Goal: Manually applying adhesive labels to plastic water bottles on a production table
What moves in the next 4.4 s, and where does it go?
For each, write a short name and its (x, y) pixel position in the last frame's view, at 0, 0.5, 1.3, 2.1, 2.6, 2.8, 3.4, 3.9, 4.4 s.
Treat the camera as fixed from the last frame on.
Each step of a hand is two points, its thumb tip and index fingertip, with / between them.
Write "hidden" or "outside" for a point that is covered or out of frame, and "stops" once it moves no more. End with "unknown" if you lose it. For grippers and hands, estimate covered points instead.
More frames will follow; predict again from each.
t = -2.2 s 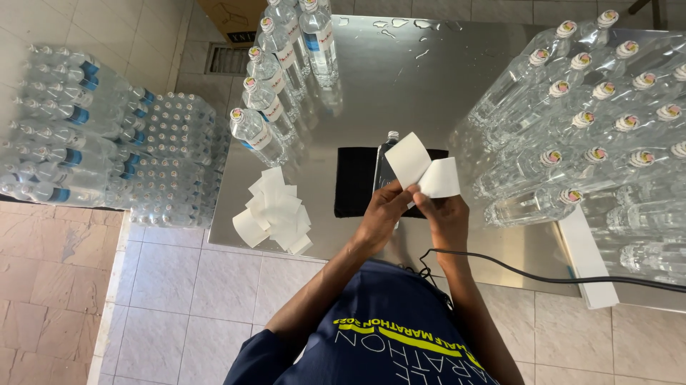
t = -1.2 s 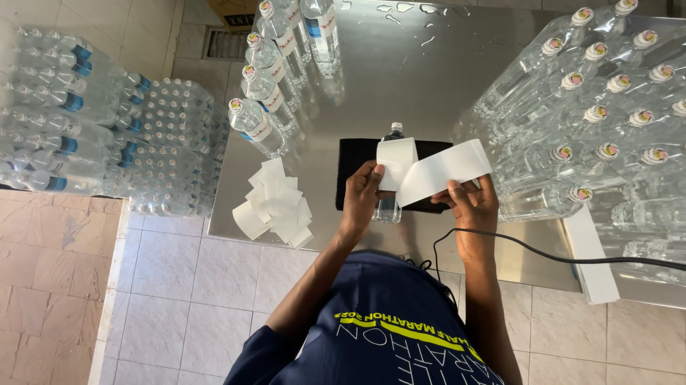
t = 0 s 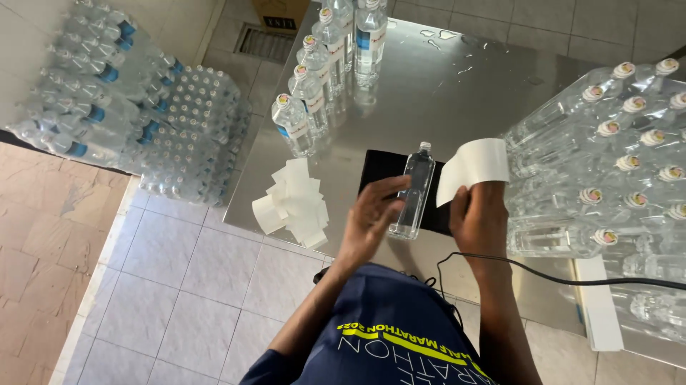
clear plastic water bottle: (413, 194) (413, 194) (413, 194) (413, 194) (413, 194) (413, 194) (413, 194) (417, 186) (425, 178)
printed adhesive label: (472, 164) (438, 179) (439, 184) (426, 171) (428, 166) (429, 165) (425, 168) (418, 165) (421, 158)
left hand: (405, 205)/(404, 179) (417, 183)/(423, 167) (413, 212)/(418, 196) (410, 162)/(403, 167) (416, 155)/(409, 159) (415, 154)/(409, 157) (407, 165)/(400, 167) (408, 153)/(405, 171) (405, 146)/(413, 150)
right hand: (463, 186)/(471, 195) (437, 212)/(450, 171) (457, 184)/(459, 194) (444, 178)/(447, 183) (445, 174)/(449, 178) (445, 173)/(449, 177) (443, 168)/(446, 175) (436, 170)/(450, 169) (475, 170)/(510, 154)

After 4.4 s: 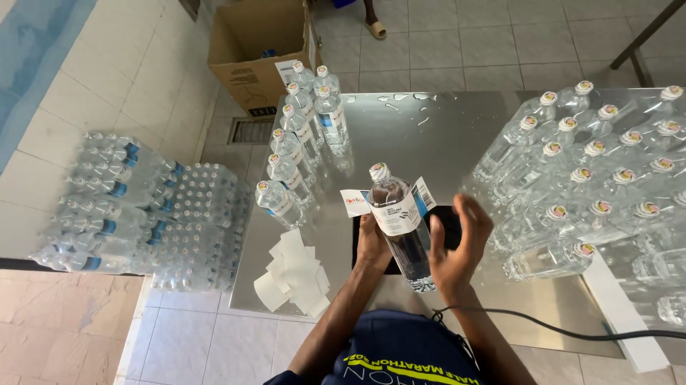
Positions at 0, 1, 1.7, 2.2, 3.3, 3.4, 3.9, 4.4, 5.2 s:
clear plastic water bottle: (403, 229) (432, 274) (398, 299) (375, 352) (338, 179) (335, 164) (329, 144) stops
clear plastic water bottle: (544, 260) (544, 260) (544, 260) (544, 260) (544, 260) (544, 260) (544, 260) (543, 263) (415, 239)
printed adhesive label: (394, 212) (387, 238) (426, 292) (413, 337) (339, 185) (335, 170) (328, 142) stops
left hand: (378, 204)/(386, 205) (407, 245)/(414, 241) (409, 362)/(375, 264) outside/(348, 310) (361, 191)/(316, 166) (356, 173)/(317, 155) (331, 166)/(356, 150) (381, 224)/(375, 207) (387, 263)/(379, 245)
right hand: (434, 217)/(459, 197) (398, 297)/(428, 244) (402, 299)/(432, 250) (395, 335)/(404, 288) (415, 272)/(428, 232) (440, 282)/(454, 250) (506, 302)/(532, 292) (510, 260)/(555, 257) (400, 239)/(423, 240)

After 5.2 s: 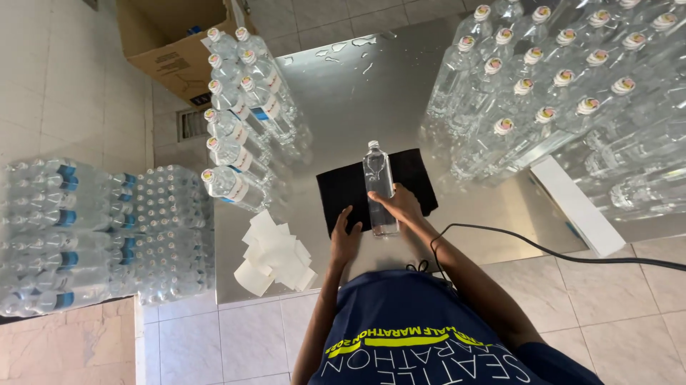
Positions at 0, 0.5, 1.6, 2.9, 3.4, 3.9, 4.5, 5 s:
printed adhesive label: hidden (573, 207) (431, 203) (387, 209) (390, 215) (398, 193) (409, 182) (409, 186)
small white backing paper piece: hidden hidden hidden (356, 192) (324, 201) (251, 242) hidden hidden
white backing paper piece: hidden hidden hidden hidden hidden hidden (386, 204) (376, 192)
left hand: (360, 221)/(350, 205) (349, 223)/(350, 209) (416, 190)/(389, 151) (344, 192)/(357, 186) (314, 195)/(318, 192) (273, 239)/(243, 233) (403, 210)/(390, 187) (356, 197)/(364, 193)
right hand: (366, 194)/(391, 190) (516, 201)/(518, 195) (430, 210)/(420, 214) (383, 212)/(368, 199) (383, 212)/(376, 199) (411, 185)/(416, 179) (409, 197)/(405, 195) (423, 199)/(414, 193)

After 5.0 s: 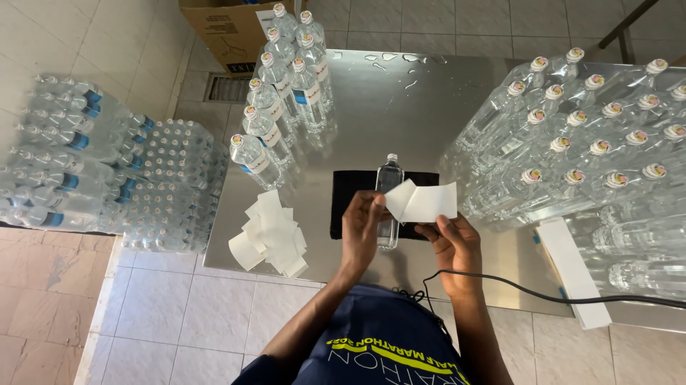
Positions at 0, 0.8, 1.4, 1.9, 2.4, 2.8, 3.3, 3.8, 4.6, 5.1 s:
printed adhesive label: (429, 202) (449, 196) (429, 198) (423, 197) (429, 198) (444, 197) (442, 198) (433, 180) (395, 220) (390, 206)
white backing paper piece: (399, 199) (391, 187) (378, 194) (377, 190) (392, 194) (342, 193) (275, 231) hidden hidden hidden
left hand: (379, 198)/(386, 197) (354, 189)/(361, 190) (375, 195)/(394, 194) (373, 190)/(389, 197) (389, 196)/(399, 207) (333, 192)/(346, 193) (286, 239)/(290, 245) (328, 235)/(325, 220) (392, 214)/(401, 212) (362, 185)/(386, 195)
right hand: (442, 218)/(434, 210) (451, 201)/(448, 193) (445, 201)/(439, 194) (412, 207)/(414, 204) (419, 208)/(421, 205) (441, 202)/(457, 188) (438, 209)/(454, 187) (417, 214)/(419, 209) (413, 214)/(413, 197) (410, 201)/(407, 187)

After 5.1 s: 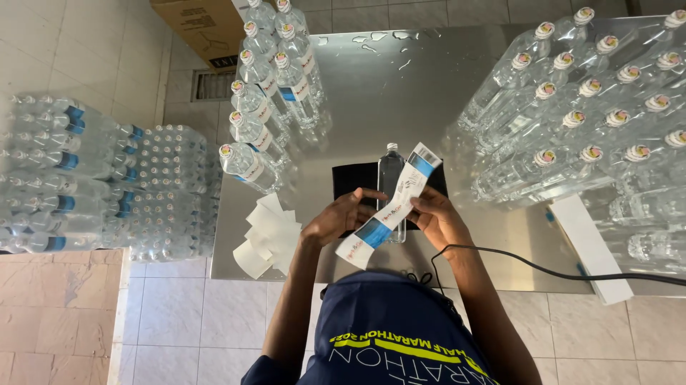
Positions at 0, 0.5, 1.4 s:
printed adhesive label: (391, 206) (393, 187) (396, 168)
left hand: (360, 188)/(386, 194) (375, 183)/(380, 185) (383, 163)/(374, 165)
right hand: (411, 200)/(407, 185) (408, 197)/(411, 202) (414, 163)/(413, 172)

